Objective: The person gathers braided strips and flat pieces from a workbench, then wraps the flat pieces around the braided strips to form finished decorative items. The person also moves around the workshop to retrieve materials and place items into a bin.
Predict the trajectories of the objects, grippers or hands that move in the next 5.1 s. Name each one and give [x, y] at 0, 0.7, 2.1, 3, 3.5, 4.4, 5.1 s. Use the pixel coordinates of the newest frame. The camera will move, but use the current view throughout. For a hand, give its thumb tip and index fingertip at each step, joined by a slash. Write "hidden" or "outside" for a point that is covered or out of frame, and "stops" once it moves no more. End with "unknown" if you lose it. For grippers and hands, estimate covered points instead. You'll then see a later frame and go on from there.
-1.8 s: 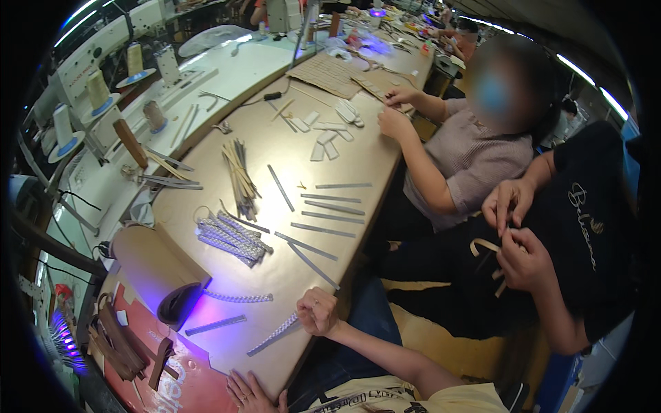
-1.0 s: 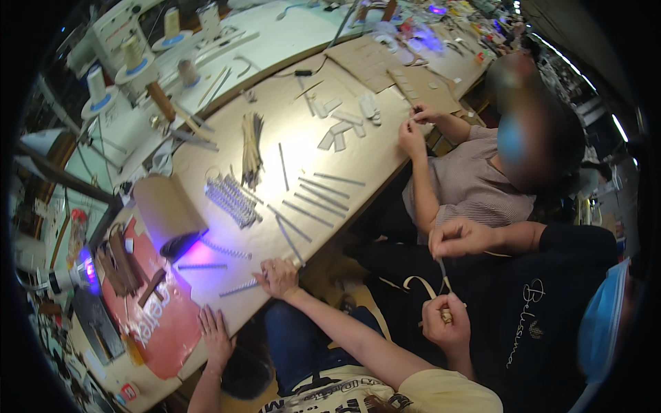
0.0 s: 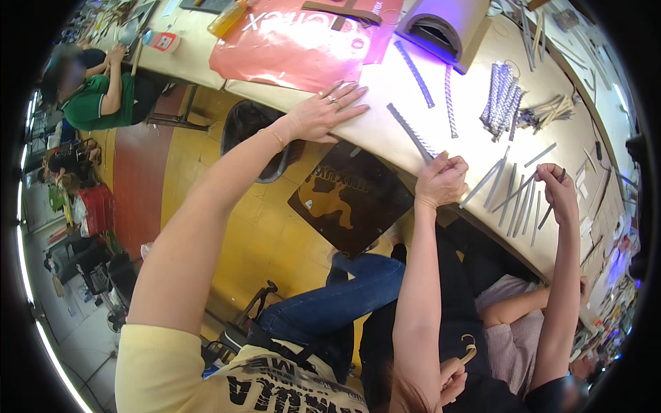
left hand: [337, 142]/[369, 105] [309, 271]/[314, 254] [91, 237]/[94, 236] [92, 269]/[95, 269] [101, 301]/[102, 302] [111, 316]/[112, 315] [117, 313]/[119, 314]
right hand: [440, 147]/[450, 162] [345, 247]/[353, 244] [83, 228]/[85, 225] [93, 274]/[94, 273] [101, 300]/[103, 300] [110, 311]/[111, 311] [109, 325]/[110, 323]

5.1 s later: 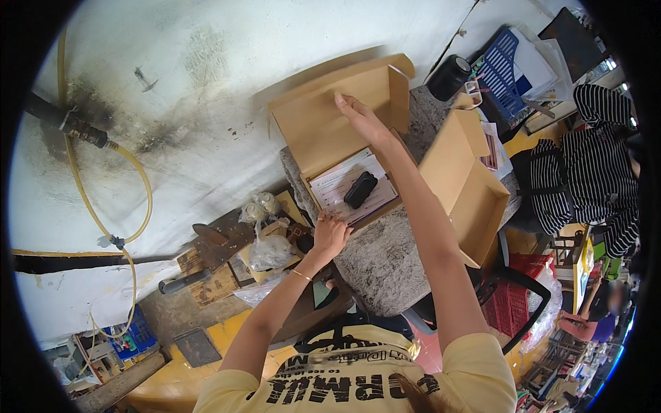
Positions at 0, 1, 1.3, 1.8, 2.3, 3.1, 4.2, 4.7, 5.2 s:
cardboard box with printed papers: [348, 153] [360, 182] stops
small black case: [360, 190] [397, 263] stops
black waist bag with straps: hidden hidden hidden hidden hidden hidden [443, 352] [465, 379] [436, 391]
left hand: [351, 230]/[342, 223] [382, 277]/[388, 259] [400, 314]/[398, 306] [364, 339]/[365, 335] [333, 352]/[336, 338] [342, 352]/[336, 341] [305, 373]/[306, 372] [270, 395]/[268, 390] [266, 388]/[266, 381]
right hand: [336, 103]/[341, 101] [399, 389]/[402, 385] [393, 390]/[398, 386] [407, 381]/[413, 376] [419, 374]/[420, 370] [352, 356]/[362, 340] [462, 320]/[449, 337] [565, 372]/[545, 386] unknown

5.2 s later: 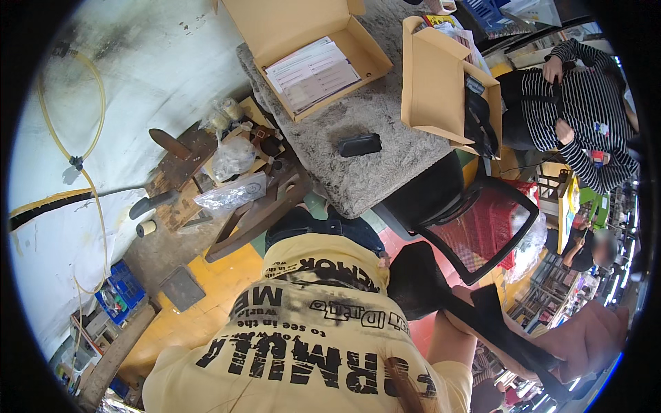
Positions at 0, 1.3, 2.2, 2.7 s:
black waist bag with straps: [419, 281] [438, 215] [395, 170] [376, 158]
left hand: [237, 311]/[237, 302] [396, 263]/[424, 242] [387, 216]/[400, 207] [375, 198]/[386, 187]

